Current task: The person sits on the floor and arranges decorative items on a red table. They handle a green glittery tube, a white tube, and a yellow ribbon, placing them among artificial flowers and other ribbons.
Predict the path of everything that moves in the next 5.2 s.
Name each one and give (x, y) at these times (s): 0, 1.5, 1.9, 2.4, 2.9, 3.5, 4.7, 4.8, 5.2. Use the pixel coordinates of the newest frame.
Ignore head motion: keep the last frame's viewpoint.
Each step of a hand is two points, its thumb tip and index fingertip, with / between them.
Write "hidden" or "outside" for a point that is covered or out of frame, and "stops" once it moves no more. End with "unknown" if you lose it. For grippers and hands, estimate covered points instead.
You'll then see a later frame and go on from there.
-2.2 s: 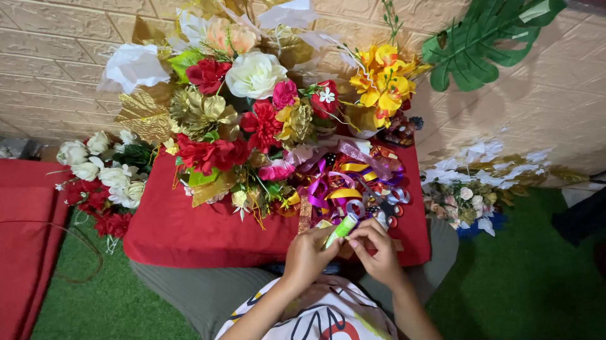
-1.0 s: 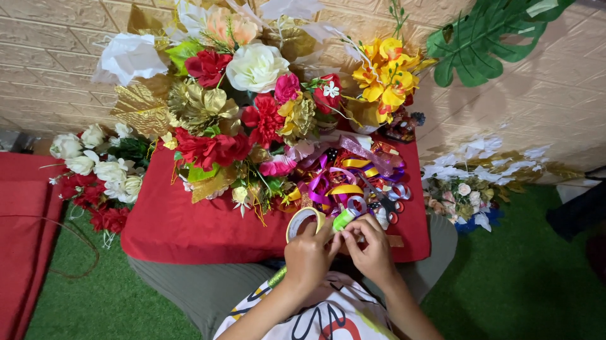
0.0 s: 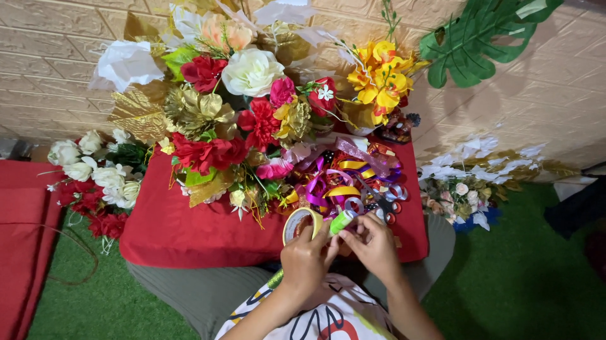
green glittery tube: (336, 227) (324, 235) (320, 238) (331, 221) (347, 221) (356, 213) (376, 145) (379, 148) (365, 166)
roll of masking tape: (302, 227) (320, 217) (318, 215) (296, 215) (289, 202) (293, 201) (291, 204) (290, 203) (286, 201)
left hand: (337, 236)/(329, 221) (315, 217)/(321, 213) (301, 211)/(312, 204) (294, 207)/(300, 188) (299, 205)/(301, 189) (302, 206)/(302, 194) (302, 209)/(308, 203) (301, 208)/(305, 202) (293, 206)/(300, 202)
right hand: (342, 232)/(351, 231) (344, 244)/(340, 225) (336, 261)/(336, 241) (359, 248)/(355, 229) (374, 244)/(382, 220) (394, 231)/(393, 216) (405, 159)/(401, 153) (409, 160)/(403, 155) (405, 180)/(398, 173)

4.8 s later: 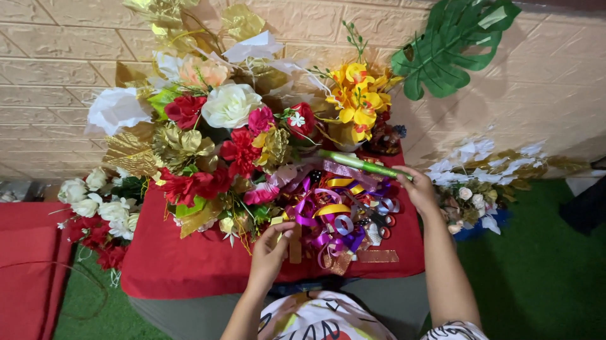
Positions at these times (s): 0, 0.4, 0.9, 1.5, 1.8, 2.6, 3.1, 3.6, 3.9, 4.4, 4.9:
green glittery tube: (364, 165) (351, 185) (332, 200) stops
white tube: hidden hidden hidden hidden (348, 161) (346, 158) (352, 162) (367, 158) (393, 167) (318, 225) (275, 237)
roll of masking tape: (279, 228) (275, 226) (275, 226) (274, 228) (276, 231) (277, 233) (273, 237) (273, 237) (274, 239) (276, 241) (265, 244)
left hand: (290, 232)/(295, 225) (282, 230)/(290, 225) (282, 230)/(289, 225) (281, 232)/(288, 227) (279, 232)/(288, 229) (283, 235)/(291, 230) (281, 235)/(275, 220) (279, 234)/(277, 221) (281, 234)/(283, 221) (289, 240)/(287, 227) (274, 238)/(275, 236)
right hand: (397, 174)/(393, 168) (395, 194)/(388, 187) (368, 208)/(363, 196) (390, 184)/(391, 176) (355, 160)/(351, 156) (357, 170)/(352, 164) (359, 165)/(356, 160) (391, 156)/(389, 149) (433, 177)/(432, 169) (369, 232)/(365, 223) (347, 231)/(344, 223)

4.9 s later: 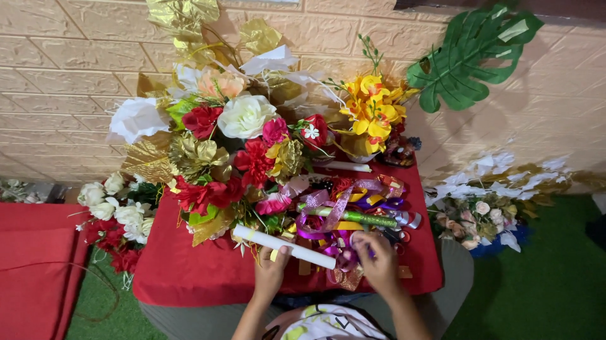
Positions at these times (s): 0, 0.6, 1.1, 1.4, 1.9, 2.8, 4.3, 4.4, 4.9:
green glittery tube: (348, 215) (349, 194) (357, 164) (355, 159) (356, 168) (451, 127) (399, 132) stops
right hand: (358, 244)/(356, 237) (373, 213)/(374, 197) (370, 185)/(376, 174) (362, 177)/(369, 168) (378, 190)/(378, 177) (446, 181)/(461, 169) (395, 163)/(397, 158) stops

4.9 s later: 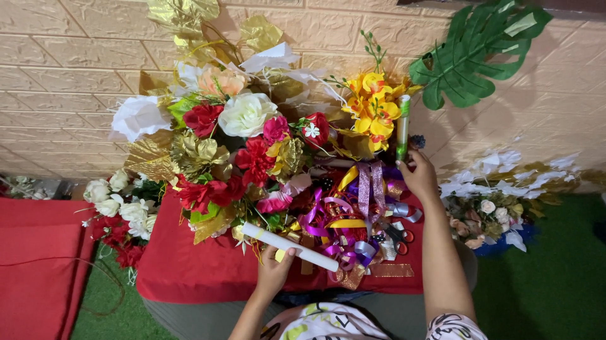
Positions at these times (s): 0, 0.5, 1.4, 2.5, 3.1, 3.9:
green glittery tube: (402, 130) (403, 130) (401, 132) (406, 138) (411, 169) (411, 222)
right hand: (398, 162)/(402, 153) (389, 160)/(406, 159) (394, 161)/(404, 158) (406, 165)/(412, 154) (414, 192)/(418, 186) (407, 221)/(411, 208)

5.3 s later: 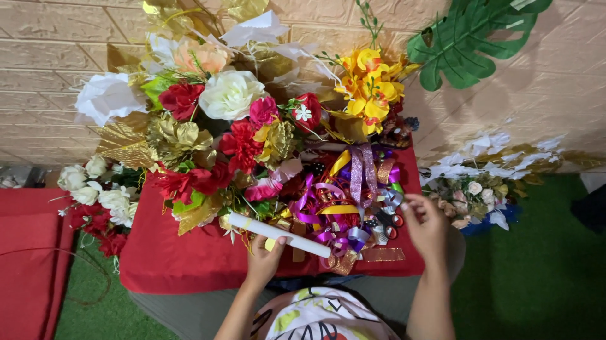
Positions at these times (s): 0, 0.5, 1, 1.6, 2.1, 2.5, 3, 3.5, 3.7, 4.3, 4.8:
white tube: (279, 235) (282, 235) (309, 238) (219, 251) (223, 233) (222, 233) (223, 234) (232, 231) (235, 230) (231, 225) (231, 225)
roll of masking tape: (271, 244) (273, 245) (262, 260) (233, 288) (240, 254) (231, 251) (234, 262) (222, 255) (219, 252) stops
left hand: (283, 237)/(284, 235) (286, 239)/(286, 234) (274, 253)/(280, 250) (231, 289)/(241, 290) (244, 263)/(249, 251) (250, 265)/(245, 246) (251, 275)/(247, 251) (240, 270)/(239, 262) (239, 263)/(236, 256) (243, 256)/(236, 247) (262, 260)/(252, 254)
right hand: (406, 210)/(407, 199) (302, 258)/(302, 234) (332, 253)/(327, 240) (248, 254)/(249, 241) (260, 239)/(264, 232) (262, 240)/(266, 234) (267, 242)/(266, 231) (268, 244)/(266, 231) (269, 247)/(266, 233) (311, 255)/(308, 245) (372, 241)/(372, 232)

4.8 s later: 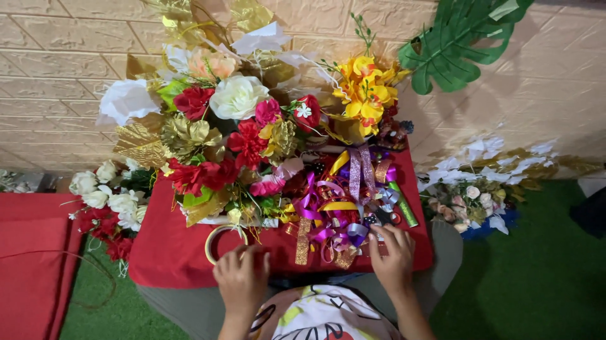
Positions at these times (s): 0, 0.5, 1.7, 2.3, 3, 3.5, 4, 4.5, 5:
yellow satin ribbon: (338, 163) (338, 163) (338, 163) (338, 163) (338, 163) (338, 163) (325, 155) (367, 134) (380, 148)
left hand: (267, 255)/(257, 249) (327, 269)/(317, 243) (337, 248)/(326, 213) (338, 247)/(324, 215) (325, 240)/(320, 222) (328, 245)/(316, 218) (347, 211)/(335, 187) (347, 210)/(332, 189) (350, 210)/(345, 193)
right hand: (372, 235)/(372, 227) (358, 230)/(358, 220) (364, 209)/(361, 197) (346, 173)/(329, 161) (346, 148)/(341, 139) (354, 168)/(353, 167) (325, 165)/(326, 159) (393, 144)/(391, 141) (404, 151)/(395, 150)

